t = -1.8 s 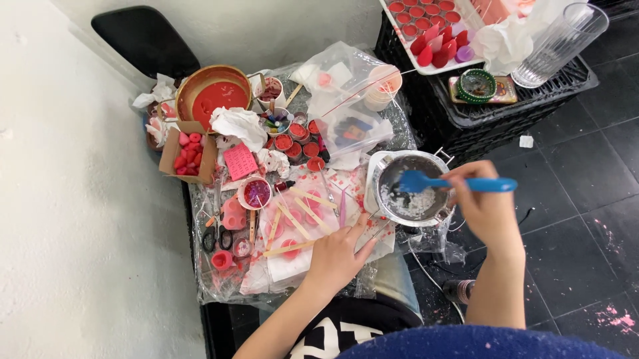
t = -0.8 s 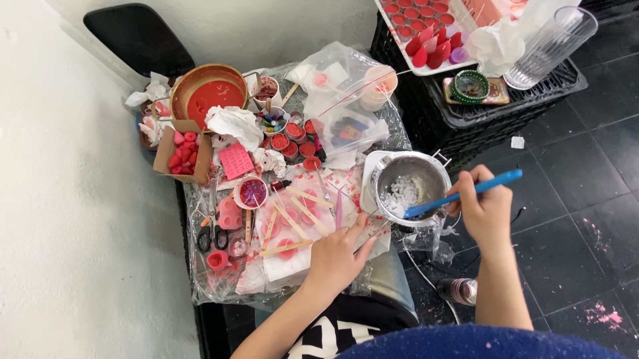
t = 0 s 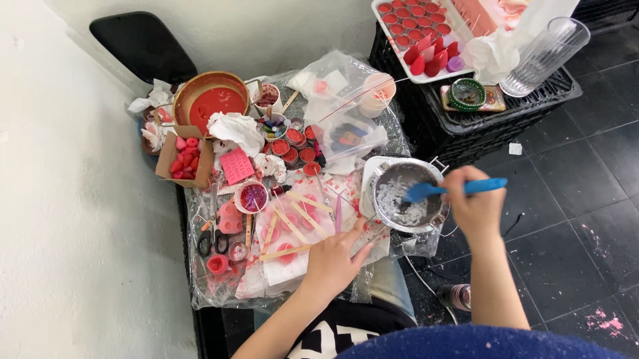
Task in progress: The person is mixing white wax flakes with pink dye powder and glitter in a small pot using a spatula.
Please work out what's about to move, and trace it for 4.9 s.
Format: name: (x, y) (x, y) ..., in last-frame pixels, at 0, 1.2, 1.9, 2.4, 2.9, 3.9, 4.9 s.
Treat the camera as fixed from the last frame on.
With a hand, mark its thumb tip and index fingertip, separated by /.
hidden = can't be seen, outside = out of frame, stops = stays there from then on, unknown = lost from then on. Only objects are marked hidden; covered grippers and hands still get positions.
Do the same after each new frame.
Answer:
blue silicone spatula: (454, 188) (445, 191) (458, 208) (460, 202) (443, 199) (464, 191) (446, 191)
left hand: (371, 246)/(361, 218) (370, 244)/(360, 217) (377, 250)/(364, 222) (379, 250)/(366, 220) (378, 253)/(366, 222) (377, 252)/(365, 223) (386, 251)/(362, 208)
right hand: (449, 173)/(442, 185) (440, 182)/(439, 184) (456, 185)/(449, 201) (454, 181)/(443, 198) (441, 179)/(434, 193) (455, 178)/(456, 180) (476, 200)/(538, 190)

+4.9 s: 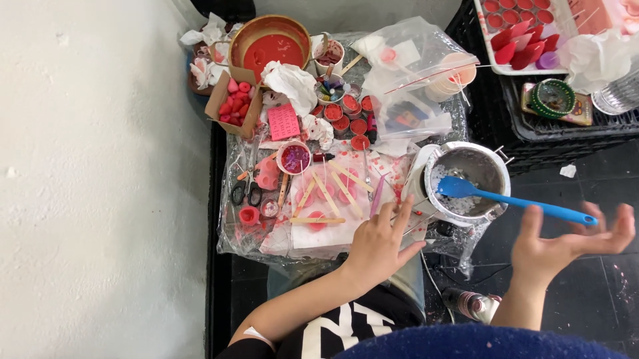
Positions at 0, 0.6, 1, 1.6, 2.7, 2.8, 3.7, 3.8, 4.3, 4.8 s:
clear zip bag of white wax flakes: (408, 60) (408, 60) (408, 60) (410, 44) (434, 82) (439, 84) (460, 82) (463, 84) (455, 97) (442, 129)
long-handled red-stained spoon: (412, 75) (412, 75) (412, 75) (411, 65) (396, 104) (397, 105) (462, 87) (462, 90) (460, 101) (450, 141)
left hand: (423, 245)/(409, 196) (415, 253)/(419, 218) (381, 165)/(385, 142) (362, 101)/(355, 89) (353, 43)/(358, 34) (355, 43)/(364, 41) (383, 63)/(397, 57) (385, 66)/(400, 57) (393, 72)/(411, 63) (392, 71)/(414, 81)
right hand: (535, 215)/(616, 220) (494, 210)/(500, 211) (429, 104)/(431, 94) (423, 55)/(420, 59) (461, 137)/(458, 123) (450, 153)/(449, 139) (502, 96)/(514, 90) (500, 97)/(513, 92) (495, 111)/(498, 100) (488, 149)/(483, 153)

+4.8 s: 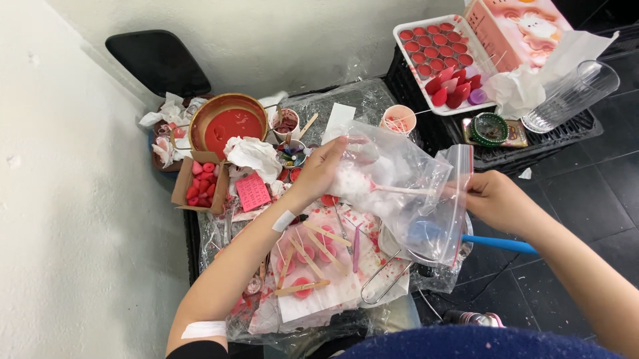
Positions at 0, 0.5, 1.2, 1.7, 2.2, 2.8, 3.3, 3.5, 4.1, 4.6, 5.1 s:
clear zip bag of white wax flakes: (401, 187) (411, 187) (381, 177) (374, 175) (369, 175) (368, 166) (402, 149) (401, 161) (400, 160) (392, 167) (389, 167)
long-handled red-stained spoon: (411, 190) (444, 198) (475, 212) (493, 224) (495, 213) (504, 205) (444, 175) (434, 191) (429, 200) (461, 210) (495, 230)
left hand: (345, 141)/(367, 143) (342, 140)/(363, 140) (314, 133)/(335, 133) (312, 134)/(331, 132) (307, 137)/(326, 135) (304, 132)/(322, 130) (321, 125)/(346, 128) (341, 128)/(355, 127) (359, 136)/(364, 120) (341, 134)/(349, 125) (341, 136)/(351, 130)
right hand: (447, 194)/(444, 196) (484, 204)/(475, 204) (520, 217)/(512, 218) (544, 232)/(535, 232) (531, 233)/(533, 221) (545, 217)/(542, 211) (471, 195)/(473, 186) (458, 206)/(458, 201) (463, 211)/(449, 216) (497, 220)/(485, 231) (541, 240)/(531, 254)

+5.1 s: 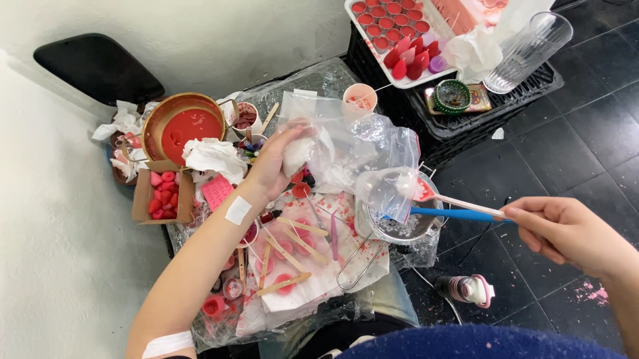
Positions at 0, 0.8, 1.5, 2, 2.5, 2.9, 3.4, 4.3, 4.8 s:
clear zip bag of white wax flakes: (349, 155) (348, 160) (350, 153) (358, 160) (357, 156) (361, 156) (355, 152) (376, 159) (377, 152)
long-handled red-stained spoon: (461, 203) (479, 205) (481, 194) (458, 182) (455, 209) (461, 196) (470, 210) (416, 175) (412, 173)
left hand: (297, 130)/(307, 121) (296, 136)/(305, 127) (296, 130)/(305, 121) (302, 135)/(311, 125) (308, 131)/(314, 123) (309, 131)/(315, 122) (306, 131)/(313, 122) (318, 129)/(327, 119) (326, 121)/(334, 110)
right hand: (507, 207)/(499, 222) (511, 224)/(507, 208) (516, 219)/(508, 205) (491, 205)/(486, 187) (496, 222)/(481, 209) (498, 217)/(486, 203) (506, 227)/(492, 213) (452, 203)/(446, 184) (442, 195)/(438, 181)

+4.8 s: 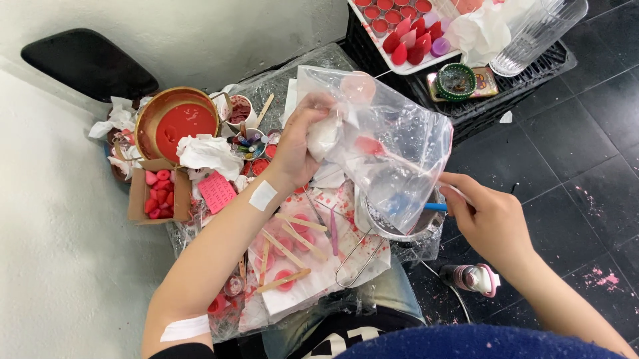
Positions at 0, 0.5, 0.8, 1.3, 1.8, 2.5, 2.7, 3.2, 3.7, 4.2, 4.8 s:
blue silicone spatula: (441, 207) (441, 207) (441, 207) (441, 207) (441, 207) (441, 207) (441, 207) (441, 207) (441, 207) (442, 210) (424, 204)
clear zip bag of white wax flakes: (375, 145) (372, 150) (366, 147) (358, 144) (320, 116) (310, 107) (306, 106) (328, 125) (328, 131) (316, 126) (316, 126)
long-handled red-stained spoon: (412, 167) (409, 186) (432, 188) (476, 215) (467, 203) (421, 138) (408, 134) (339, 126) (346, 136) (341, 131) (341, 131)
left hand: (321, 114)/(328, 102) (319, 116)/(326, 106) (310, 115)/(317, 104) (306, 113)/(313, 103) (264, 100)/(269, 88) (248, 81)/(257, 70) (246, 83)/(254, 74) (282, 99)/(286, 93) (286, 104)/(277, 90) (371, 283)/(343, 230) (355, 259)/(346, 227)
right hand: (444, 189)/(439, 174) (448, 201)/(432, 193) (476, 200)/(457, 199) (521, 224)/(505, 227) (503, 232)/(496, 212) (471, 145)/(454, 154) (451, 134)/(439, 144) (368, 126)/(376, 128) (367, 144)/(372, 135) (474, 227)/(477, 201) (452, 209)/(450, 196)

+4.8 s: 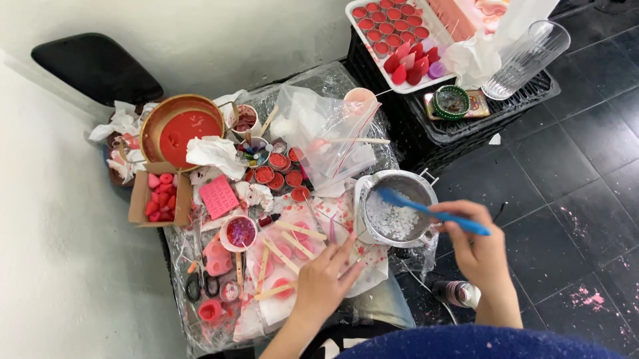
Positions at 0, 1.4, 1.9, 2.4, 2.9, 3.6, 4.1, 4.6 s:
blue silicone spatula: (432, 211) (439, 214) (449, 209) (438, 204) (447, 212) (431, 223) (450, 218) (437, 224)
right hand: (456, 218)/(454, 206) (464, 202)/(452, 218) (454, 199)/(445, 208) (435, 214)/(439, 206) (452, 205)/(453, 208) (438, 212)/(438, 214) (448, 208)/(452, 210) (447, 209)/(438, 215)

